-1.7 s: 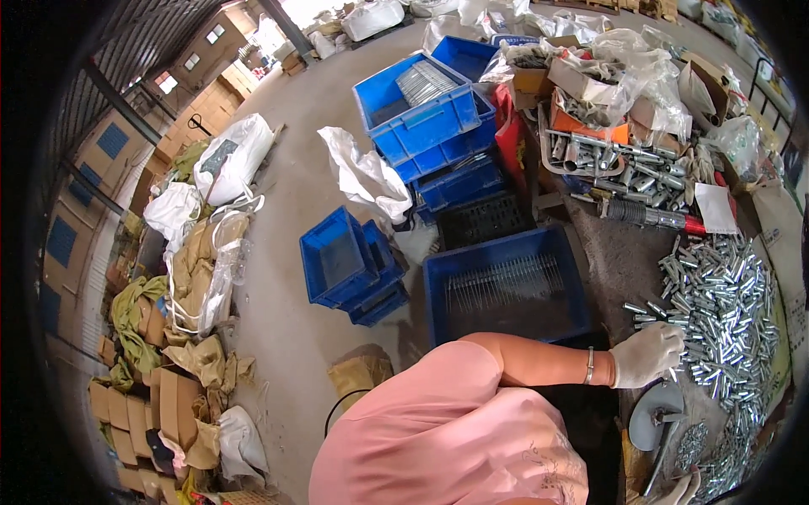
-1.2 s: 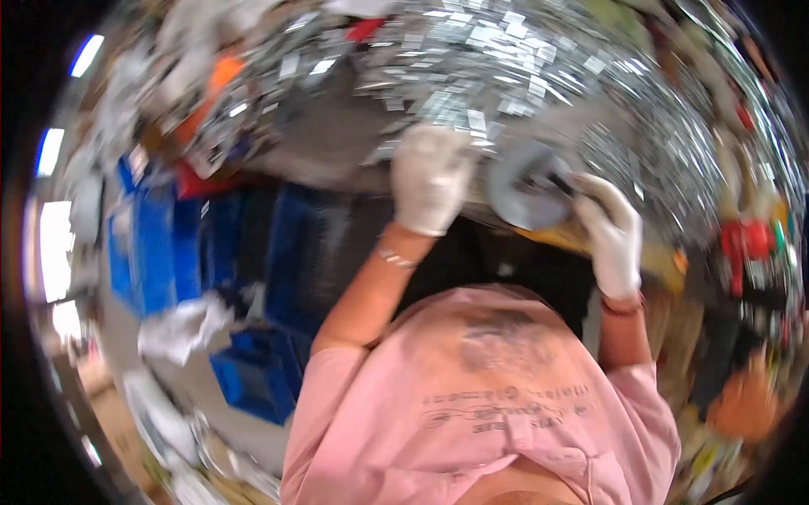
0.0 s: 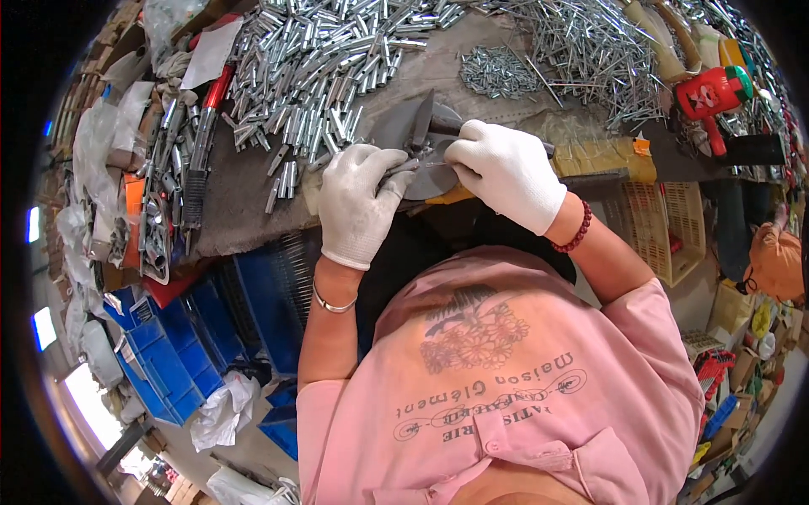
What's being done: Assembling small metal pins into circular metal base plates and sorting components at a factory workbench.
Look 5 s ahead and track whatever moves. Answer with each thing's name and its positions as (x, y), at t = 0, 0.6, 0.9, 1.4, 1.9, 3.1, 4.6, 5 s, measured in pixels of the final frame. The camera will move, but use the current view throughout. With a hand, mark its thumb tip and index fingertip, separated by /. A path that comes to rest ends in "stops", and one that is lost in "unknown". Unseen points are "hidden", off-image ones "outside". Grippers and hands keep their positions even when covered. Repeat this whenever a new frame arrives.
silver metal sleeve: (407, 165) (412, 172) (414, 173) (412, 178) (413, 176) (416, 174) (427, 157) (413, 183)
thin metal rod: (436, 164) (434, 166) (430, 169) (449, 163) (452, 162) (451, 161) (457, 182) (437, 215)
left hand: (408, 172)/(403, 163) (409, 178)/(404, 171) (409, 178)/(404, 171) (406, 184)/(400, 177) (407, 182)/(402, 176) (413, 180)/(405, 173) (424, 180)/(399, 157) (403, 202)/(385, 175)
right hand: (461, 163)/(458, 159) (455, 161)/(453, 157) (446, 160)/(445, 156) (539, 112)/(539, 105) (523, 104)/(526, 99) (480, 140)/(465, 117) (482, 194)/(471, 188) (451, 238)/(444, 226)

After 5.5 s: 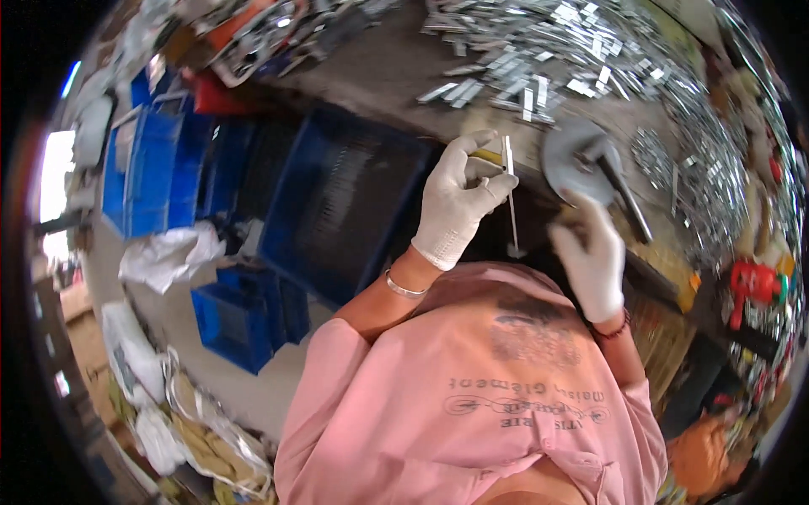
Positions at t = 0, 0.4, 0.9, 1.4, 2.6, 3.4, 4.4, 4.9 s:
silver metal sleeve: (508, 155) (358, 160) hidden hidden hidden hidden hidden hidden
thin metal rod: (513, 217) (382, 179) hidden hidden hidden hidden hidden hidden
silver metal sleeve: hidden hidden hidden hidden (546, 163) (552, 172) stops
thin metal rod: hidden hidden hidden hidden hidden (569, 181) (584, 192) (571, 182)
left hand: (507, 185)/(489, 144) (364, 159)/(353, 152) (354, 140)/(343, 141) (325, 155)/(322, 153) (539, 165)/(547, 155) (545, 173)/(552, 165) stops
right hand: (555, 231)/(559, 195) (606, 202)/(613, 177) (610, 213)/(618, 187) (602, 203)/(604, 181) (664, 184)/(667, 183) (584, 191)/(587, 189) (638, 185)/(640, 185) (581, 186)/(587, 179)

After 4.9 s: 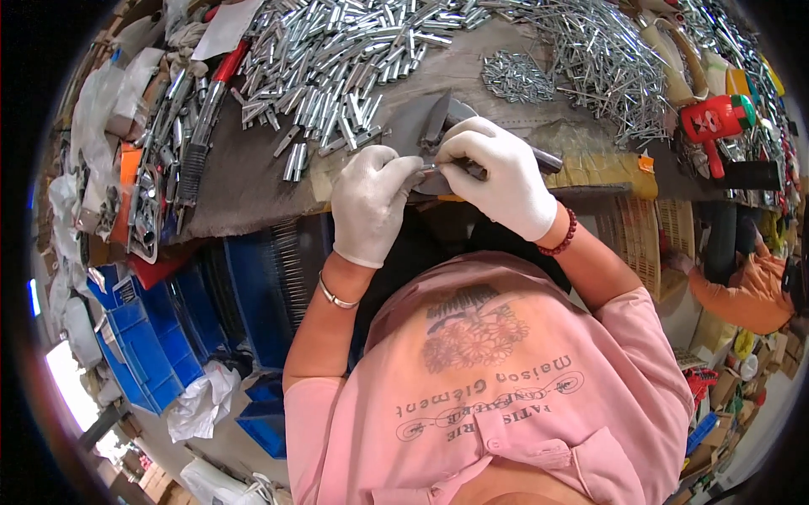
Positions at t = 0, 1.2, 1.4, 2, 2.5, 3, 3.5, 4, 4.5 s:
dark metal hammer: (454, 125) (473, 127) (474, 143) (456, 167) (475, 120) stops
silver metal sleeve: (425, 168) (422, 166) (422, 165) (414, 165) (422, 167) (413, 175) (406, 178) (306, 240) hidden
thin metal rod: (442, 165) (461, 160) (459, 161) (469, 147) (455, 164) (444, 199) (432, 215) (343, 262) hidden
left hand: (417, 177)/(416, 166) (411, 172)/(414, 162) (413, 172)/(414, 161) (413, 172)/(414, 160) (416, 173)/(414, 159) (401, 177)/(401, 154) (409, 200)/(383, 170) (314, 248)/(294, 237) (288, 234)/(275, 237)
right hand: (451, 164)/(451, 155) (505, 146)/(491, 120) (510, 167)/(491, 133) (503, 183)/(477, 158) (484, 161)/(486, 153) (468, 215)/(462, 207) (450, 240)/(442, 235) (516, 159)/(503, 141) (533, 147)/(528, 118)

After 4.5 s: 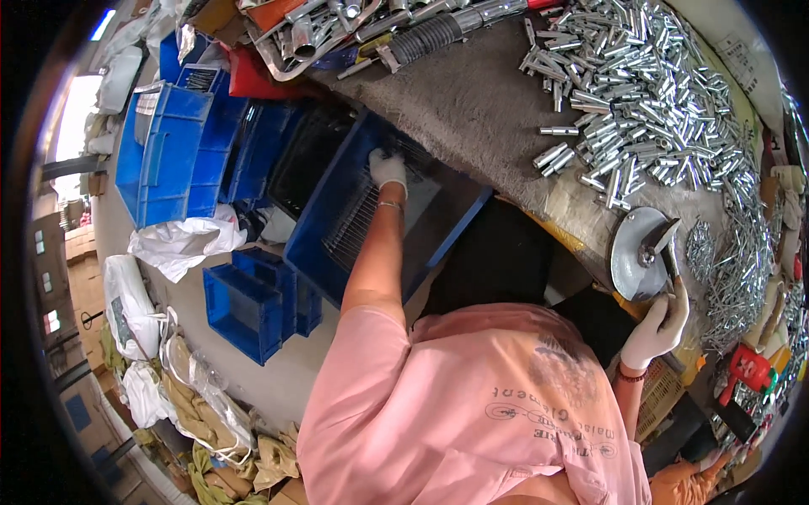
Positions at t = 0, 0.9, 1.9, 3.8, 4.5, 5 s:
silver metal sleeve: hidden hidden (609, 254) (626, 259) (630, 259) (633, 265)
left hand: (401, 152)/(388, 143) (477, 127)/(477, 102) (606, 256)/(611, 246) (617, 257)/(627, 254) stops
right hand: (668, 301)/(682, 282) (659, 295)/(669, 280) (691, 294)/(694, 291) (645, 291)/(649, 282) (640, 263)/(649, 245) (637, 266)/(654, 239)

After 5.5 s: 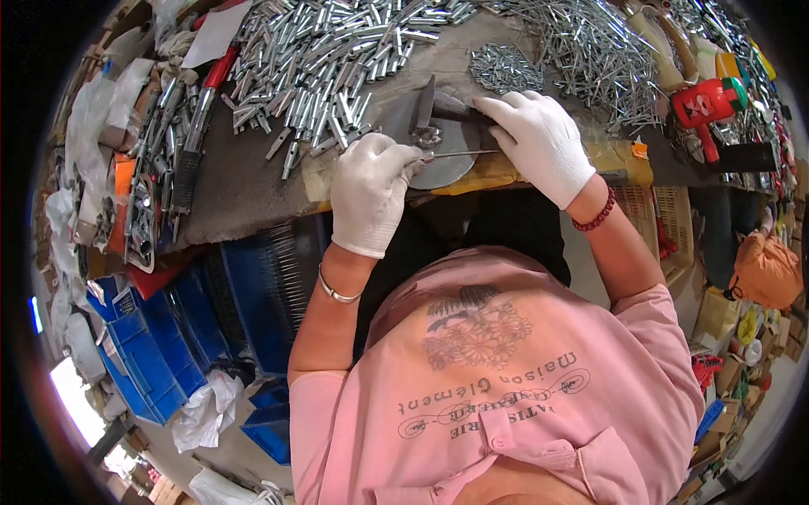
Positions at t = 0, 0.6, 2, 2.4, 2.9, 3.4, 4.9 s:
dark metal hammer: (461, 110) (455, 147) (454, 120) stops
silver metal sleeve: (425, 157) (418, 162) (293, 231) hidden hidden hidden hidden
thin metal rod: (466, 151) (445, 156) (334, 252) hidden hidden hidden hidden
silver metal sleeve: hidden hidden hidden (317, 152) (317, 152) (280, 148) (405, 171)
left hand: (412, 163)/(414, 158) (412, 170)/(410, 159) (305, 238)/(287, 227) (286, 245)/(277, 247) (275, 241)/(271, 247) (280, 166)/(268, 154) (408, 174)/(404, 165)
right hand: (498, 133)/(483, 105) (505, 171)/(474, 146) (486, 152)/(475, 126) (495, 156)/(484, 126) (488, 166)/(472, 138) (448, 180)/(441, 166) (454, 163)/(454, 158)

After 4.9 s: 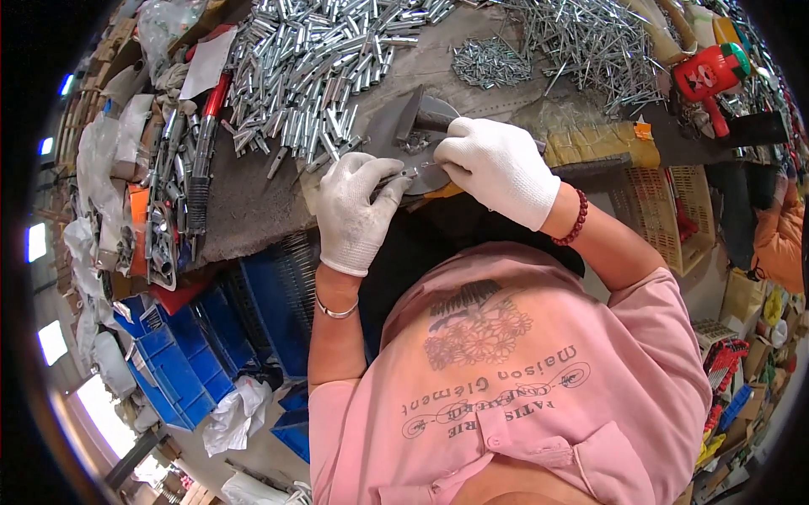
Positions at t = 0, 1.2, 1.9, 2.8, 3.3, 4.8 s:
thin metal rod: (427, 167) (424, 165) (450, 159) (442, 161) hidden (436, 200)
left hand: (403, 180)/(397, 171) (399, 176)/(397, 166) (403, 182)/(400, 171) (403, 178)/(401, 170) (402, 177)/(402, 168) (399, 197)/(389, 174)
right hand: (448, 164)/(447, 158) (435, 160)/(434, 155) (526, 85)/(524, 79) (460, 140)/(456, 131) (431, 165)/(424, 155) (458, 222)/(453, 211)

